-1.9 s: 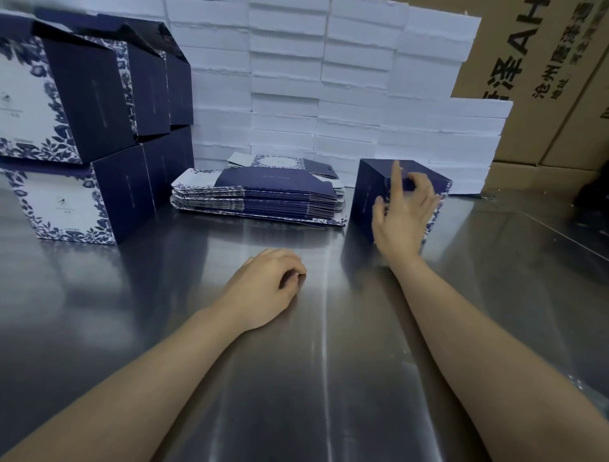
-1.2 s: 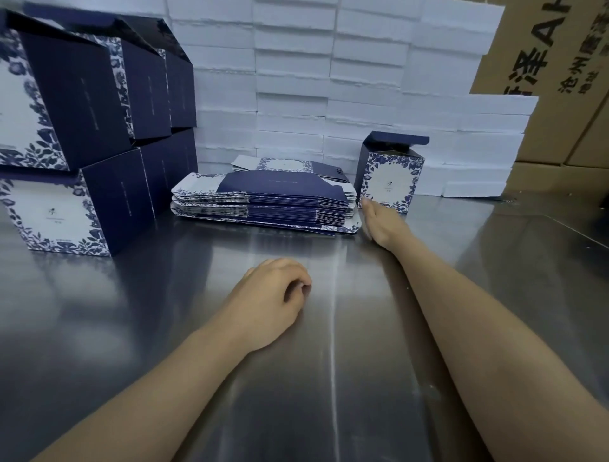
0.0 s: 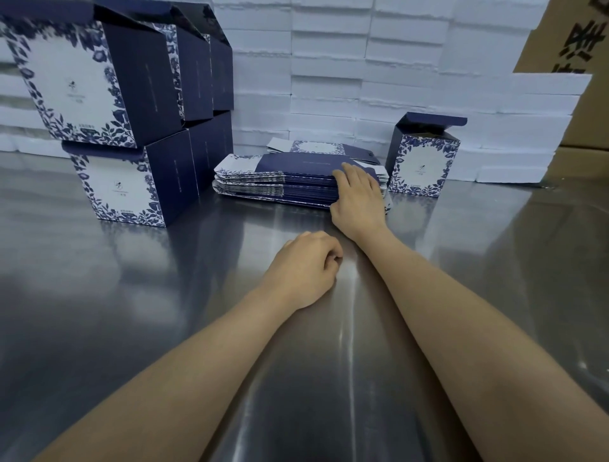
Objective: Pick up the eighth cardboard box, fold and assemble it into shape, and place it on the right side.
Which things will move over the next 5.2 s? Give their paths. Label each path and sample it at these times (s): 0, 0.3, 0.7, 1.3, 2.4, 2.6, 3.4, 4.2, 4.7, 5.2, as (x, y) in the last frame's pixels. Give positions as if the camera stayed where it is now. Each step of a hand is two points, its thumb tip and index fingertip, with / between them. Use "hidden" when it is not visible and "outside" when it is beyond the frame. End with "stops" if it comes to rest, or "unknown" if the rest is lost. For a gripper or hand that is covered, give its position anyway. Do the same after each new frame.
navy floral folding carton: (300, 165) (299, 166) (303, 155) (373, 142) (301, 248) (306, 253) (321, 264) (327, 236) (335, 232) (333, 218)
left hand: (328, 255)/(339, 257) (328, 255)/(339, 256) (328, 255)/(339, 256) (228, 210)/(238, 205) (230, 188)/(254, 208) (288, 244)/(285, 215) (304, 256)/(269, 231) (272, 200)/(303, 202) (284, 218)/(307, 225) (265, 191)/(291, 204)
right hand: (341, 200)/(337, 170) (339, 200)/(329, 174) (343, 198)/(340, 167) (420, 224)/(421, 196) (333, 254)/(324, 225) (329, 267)/(319, 250) (348, 259)/(380, 238) (392, 219)/(379, 218) (391, 222)/(379, 222) (379, 257)/(368, 198)

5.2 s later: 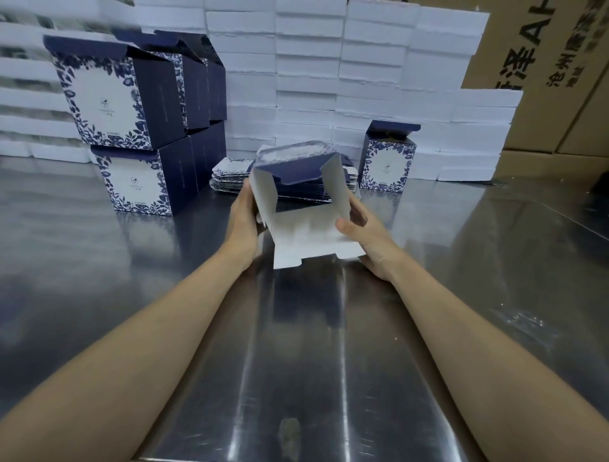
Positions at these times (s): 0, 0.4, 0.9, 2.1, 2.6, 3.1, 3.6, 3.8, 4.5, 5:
navy floral folding carton: (304, 200) (338, 179) (334, 190) (308, 191) (312, 186) (322, 189) (315, 185) (310, 185) stops
left hand: (254, 182)/(274, 192) (309, 203)/(290, 170) (322, 235)/(294, 181) (265, 194)/(275, 200) (266, 191)/(272, 200) (279, 192)/(285, 200) (289, 201)/(282, 192) (288, 201)/(276, 191) (296, 210)/(276, 189) (292, 203)/(277, 186)
right hand: (332, 221)/(333, 187) (374, 180)/(359, 191) (359, 197)/(368, 202) (353, 204)/(364, 207) (362, 225)/(358, 185) (349, 203)/(360, 189) (342, 201)/(350, 180) (334, 207)/(346, 177) (329, 213)/(352, 174) (322, 218)/(345, 173)

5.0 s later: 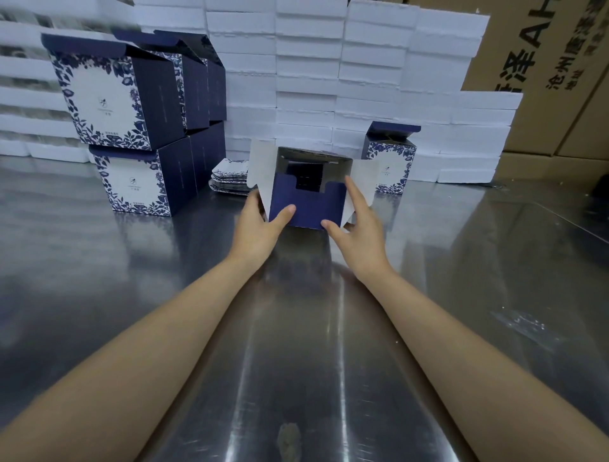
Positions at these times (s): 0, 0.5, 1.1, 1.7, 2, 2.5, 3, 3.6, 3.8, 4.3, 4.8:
navy floral folding carton: (308, 187) (299, 194) (291, 203) (291, 199) (284, 203) (302, 189) (290, 195) (305, 192) (309, 194) (313, 201) (320, 201)
left hand: (292, 205)/(277, 187) (270, 191)/(276, 191) (245, 159)/(256, 168) (252, 163)/(267, 153) (261, 147)/(262, 162) (240, 163)/(251, 157) (279, 193)/(266, 171) (280, 200)/(271, 175) (282, 203)/(274, 177) (287, 207)/(279, 179) (293, 210)/(284, 180)
right hand: (322, 219)/(346, 175) (325, 224)/(339, 176) (317, 231)/(323, 186) (332, 216)/(339, 175) (319, 223)/(325, 180) (337, 213)/(358, 171) (319, 219)/(337, 169) (329, 211)/(326, 186) (333, 208)/(330, 186) (342, 211)/(343, 175) (324, 211)/(334, 201)

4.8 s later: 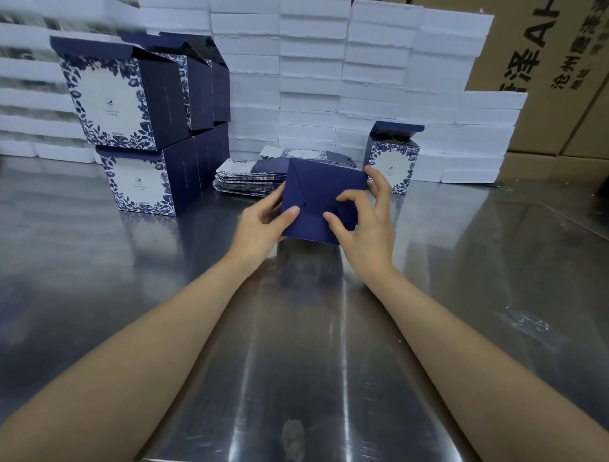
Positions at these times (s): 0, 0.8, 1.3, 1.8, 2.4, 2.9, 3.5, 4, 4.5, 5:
navy floral folding carton: (324, 201) (334, 207) (333, 208) (334, 209) (333, 208) (328, 197) (307, 168) (307, 197) (316, 196) (308, 199)
left hand: (296, 209)/(287, 180) (302, 218)/(296, 186) (303, 220)/(298, 188) (305, 222)/(299, 190) (304, 220)/(298, 189) (292, 202)/(292, 181) (277, 199)/(267, 183) (280, 186)/(277, 190) (269, 186)/(272, 201) (248, 183)/(231, 174)
right hand: (327, 211)/(338, 201) (338, 209)/(352, 186) (338, 210)/(356, 189) (339, 211)/(359, 191) (340, 209)/(362, 188) (367, 198)/(372, 172) (362, 214)/(350, 198) (347, 192)/(345, 189) (371, 193)/(359, 202) (368, 193)/(357, 199)

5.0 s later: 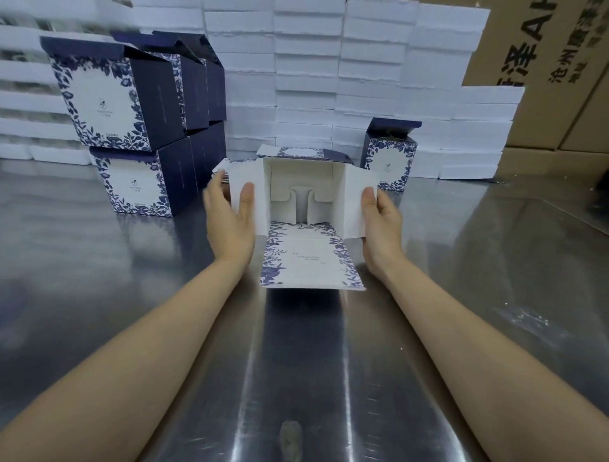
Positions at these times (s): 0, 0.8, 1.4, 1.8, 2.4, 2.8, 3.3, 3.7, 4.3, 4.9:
navy floral folding carton: (304, 197) (308, 202) (312, 205) (343, 211) (301, 197) (298, 198) (308, 193) (302, 195) (300, 203) (313, 218)
left hand: (244, 182)/(227, 173) (281, 202)/(264, 178) (275, 199)/(255, 165) (293, 200)/(273, 155) (253, 194)/(237, 157) (258, 186)/(251, 165) (239, 174)/(246, 166) (275, 195)/(271, 190) (241, 191)/(228, 183) (301, 200)/(284, 159)
right hand: (365, 190)/(354, 196) (338, 205)/(340, 197) (345, 190)/(332, 178) (307, 202)/(310, 216) (334, 178)/(341, 179) (338, 206)/(344, 228) (397, 172)/(390, 202) (351, 230)/(364, 188) (355, 201)/(350, 196) (331, 199)/(348, 166)

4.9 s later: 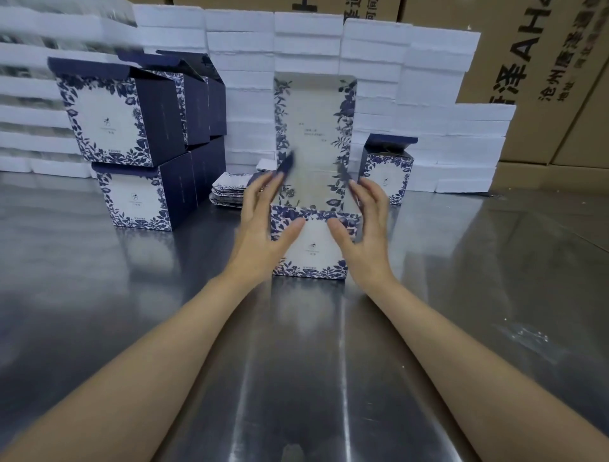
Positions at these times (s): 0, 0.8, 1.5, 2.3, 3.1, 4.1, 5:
left hand: (302, 216)/(284, 176) (288, 202)/(278, 172) (249, 193)/(236, 151) (290, 194)/(283, 207) (275, 193)/(272, 169) (245, 178)/(279, 195) (288, 204)/(252, 167)
right hand: (331, 215)/(347, 182) (351, 207)/(360, 183) (375, 200)/(398, 157) (347, 188)/(371, 209) (342, 183)/(354, 195) (340, 180)/(356, 165) (340, 172)/(339, 171)

